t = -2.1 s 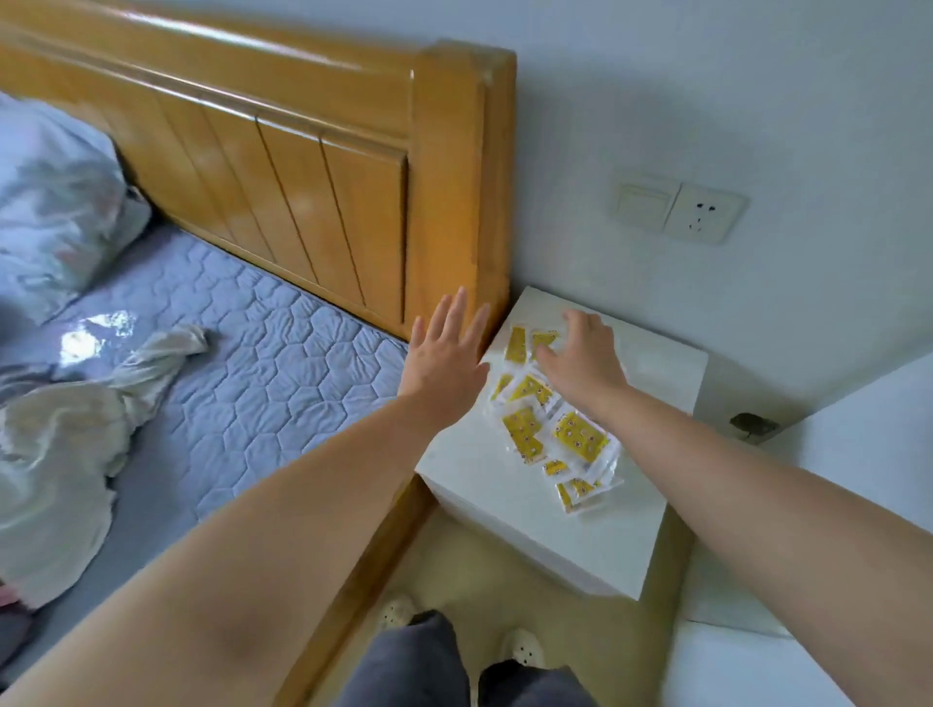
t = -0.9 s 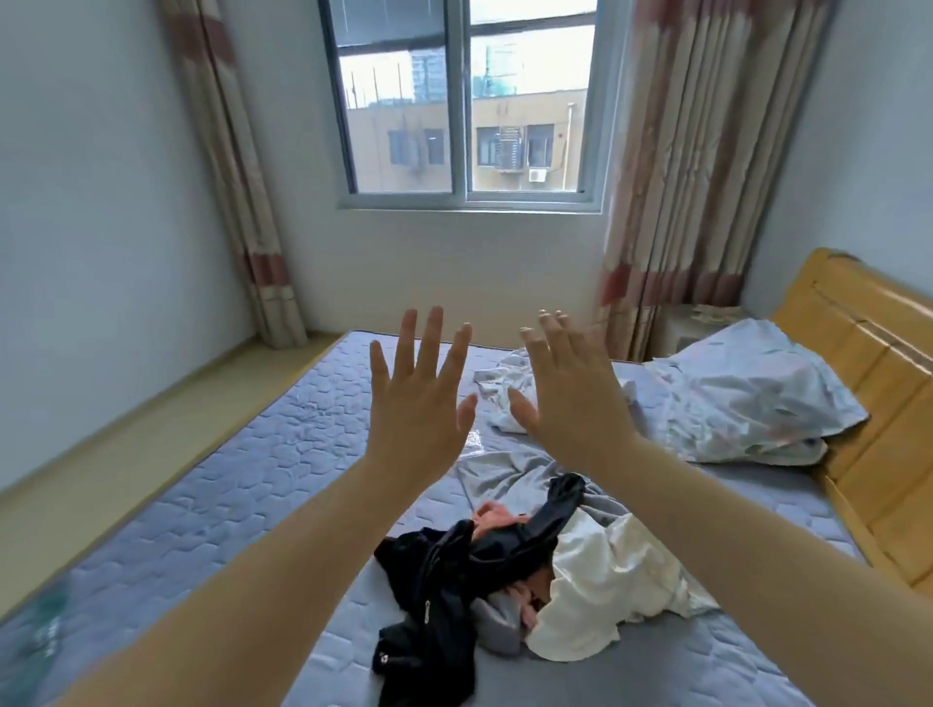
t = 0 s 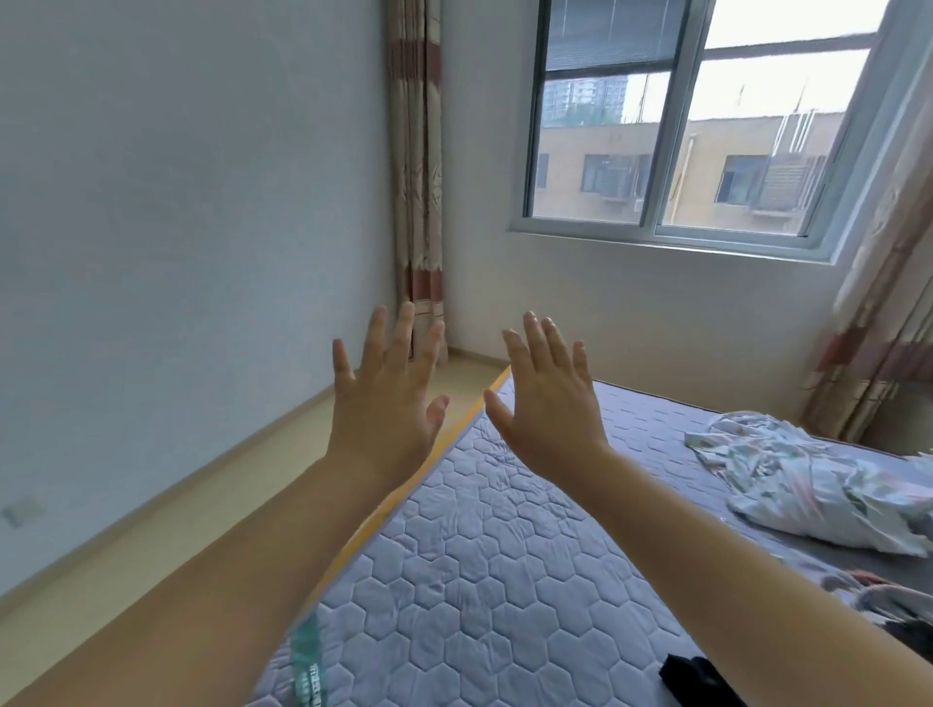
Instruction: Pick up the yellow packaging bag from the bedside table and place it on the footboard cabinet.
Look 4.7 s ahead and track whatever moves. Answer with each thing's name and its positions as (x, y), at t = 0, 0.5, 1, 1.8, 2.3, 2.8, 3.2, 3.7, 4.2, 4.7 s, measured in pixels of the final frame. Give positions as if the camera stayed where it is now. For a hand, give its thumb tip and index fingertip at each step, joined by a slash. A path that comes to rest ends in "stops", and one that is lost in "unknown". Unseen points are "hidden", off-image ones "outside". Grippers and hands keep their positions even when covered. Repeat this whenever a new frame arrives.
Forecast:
left hand: (440, 398)/(429, 324) (284, 309)/(273, 262) (227, 259)/(219, 222) (273, 225)/(273, 202) (362, 213)/(362, 194) (417, 202)/(419, 186) (478, 206)/(482, 191) (547, 203)/(552, 188) (630, 211)/(639, 197) (729, 230)/(742, 215)
right hand: (486, 386)/(508, 324) (305, 315)/(327, 278) (240, 261)/(258, 234) (274, 220)/(287, 203) (366, 211)/(377, 198) (420, 204)/(430, 193) (482, 205)/(492, 196) (550, 205)/(560, 196) (630, 210)/(642, 201) (728, 226)/(744, 218)

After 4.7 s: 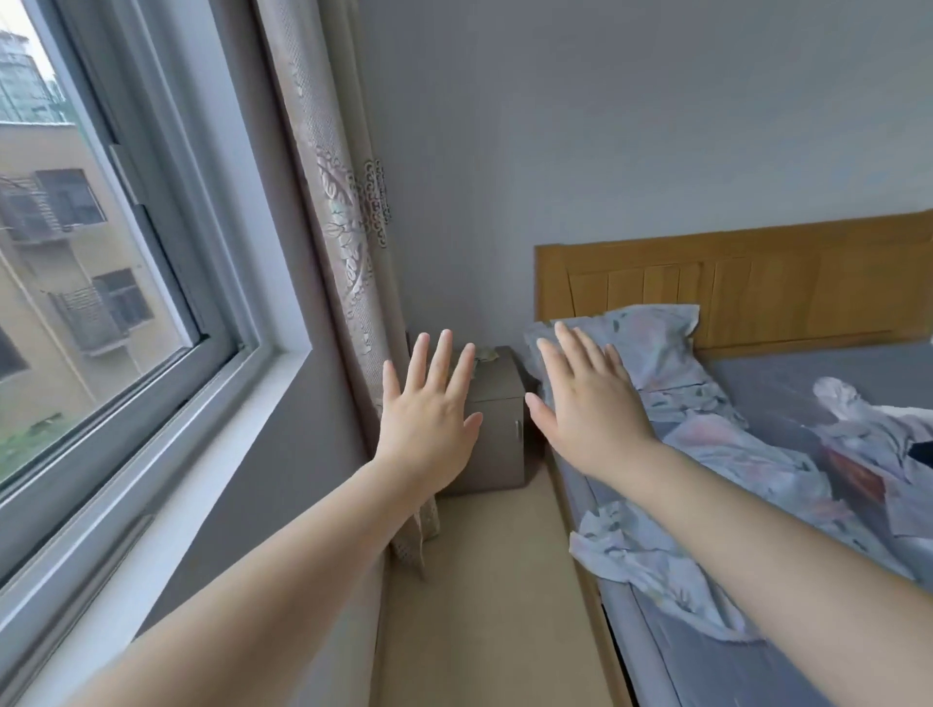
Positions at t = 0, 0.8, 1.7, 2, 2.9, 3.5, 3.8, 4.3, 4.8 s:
bunch of yellow-front packets: hidden hidden (457, 365) (457, 365) (468, 363) (464, 370) (462, 379) (471, 373) (482, 373)
left hand: (481, 404)/(468, 333) (467, 282)/(465, 258) (450, 340)/(443, 332) (440, 373)/(432, 368) (442, 382)/(428, 374) (441, 383)/(430, 374) (445, 387)/(436, 377) (441, 376)/(438, 374) (445, 377)/(438, 374)
right hand: (527, 387)/(542, 331) (477, 276)/(486, 260) (468, 333)/(470, 328) (461, 361)/(467, 361) (470, 366)/(473, 367) (467, 373)/(472, 371) (464, 380)/(469, 374) (473, 377)/(478, 375) (481, 376)/(485, 375)

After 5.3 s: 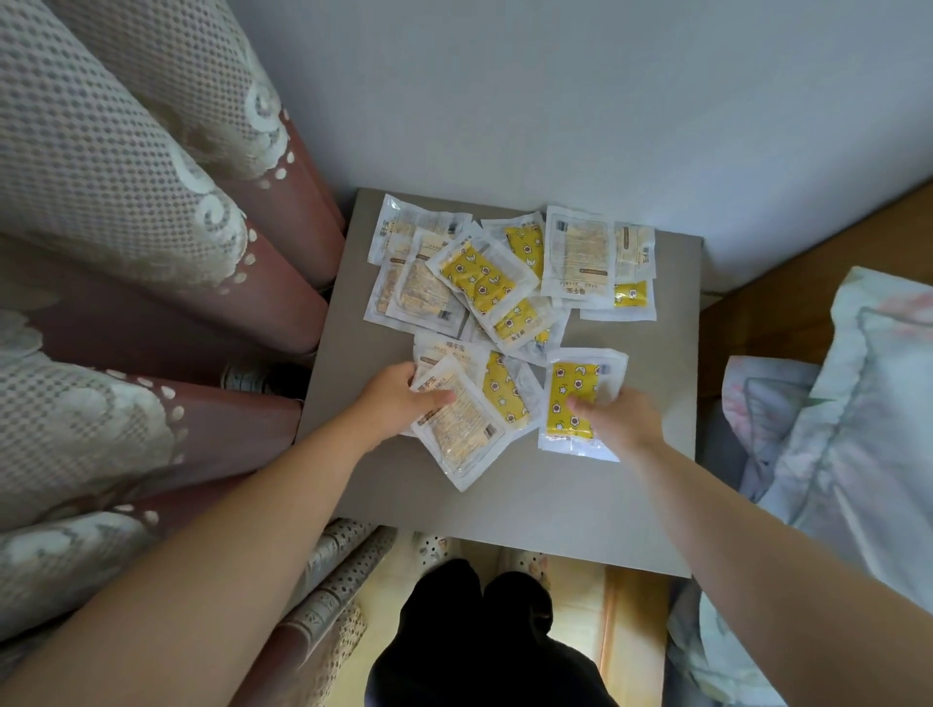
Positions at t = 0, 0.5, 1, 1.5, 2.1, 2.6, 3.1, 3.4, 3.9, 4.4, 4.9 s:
bunch of yellow-front packets: (579, 402) (619, 397) (607, 678) outside hidden hidden hidden hidden hidden hidden hidden
bunch of white and beige packets: (456, 414) (509, 449) outside outside hidden hidden hidden hidden hidden hidden hidden
left hand: (452, 391)/(449, 381) (486, 406)/(476, 391) (478, 623)/(466, 583) outside unknown
right hand: (567, 398)/(581, 406) (596, 398)/(607, 399) (582, 650)/(592, 653) outside unknown

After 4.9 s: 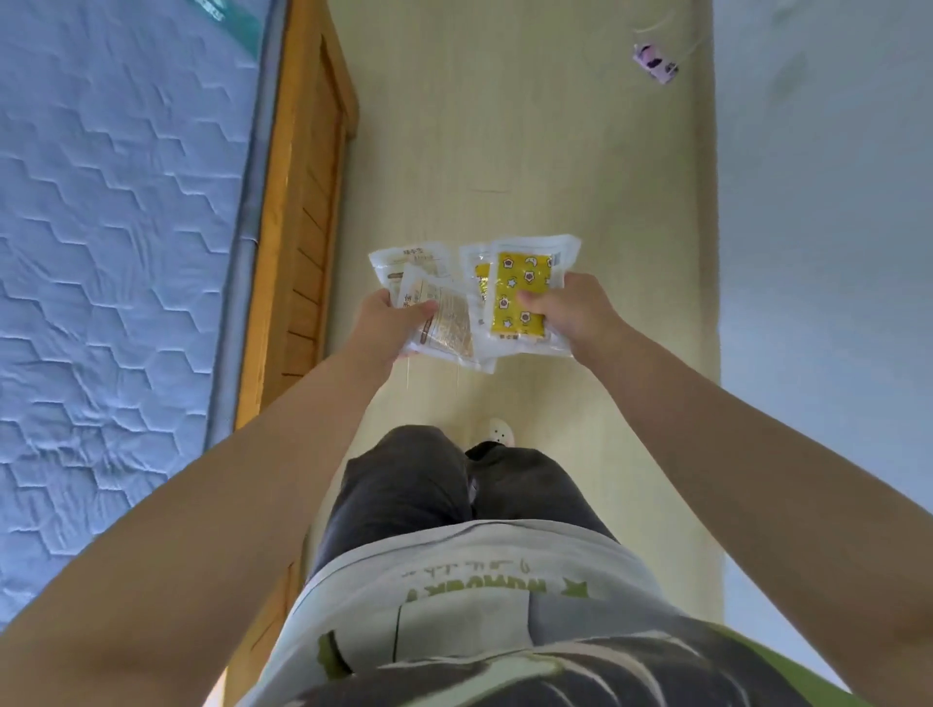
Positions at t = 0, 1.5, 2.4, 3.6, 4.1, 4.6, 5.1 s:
bunch of yellow-front packets: (522, 296) outside outside outside outside outside outside
bunch of white and beige packets: (433, 306) outside outside outside outside outside outside
left hand: (436, 305)/(430, 295) outside outside outside outside outside outside
right hand: (511, 298)/(518, 288) outside outside outside outside outside outside

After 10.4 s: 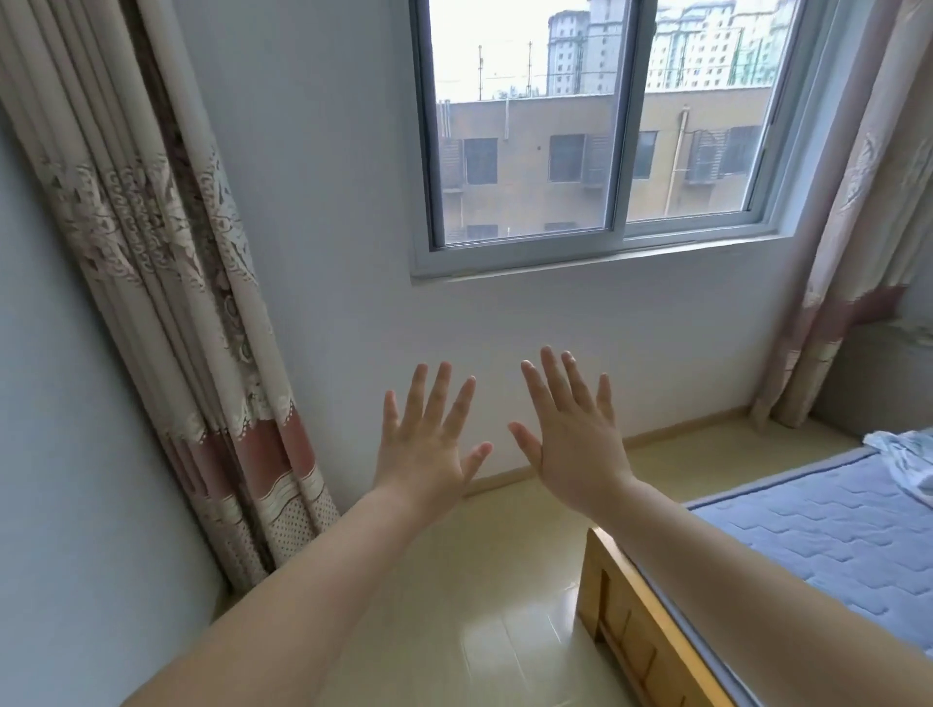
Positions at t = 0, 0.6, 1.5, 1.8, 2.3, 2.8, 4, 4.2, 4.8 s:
left hand: (491, 436)/(468, 370) (555, 299)/(554, 269) (719, 247)/(729, 230) (792, 251)/(803, 234) (880, 255)/(890, 241) outside (915, 334)/(922, 333) (910, 333)/(912, 334) (908, 339)/(909, 334)
right hand: (510, 417)/(528, 364) (566, 291)/(582, 271) (727, 248)/(750, 245) (801, 247)/(827, 245) (891, 245)/(917, 242) outside outside outside outside

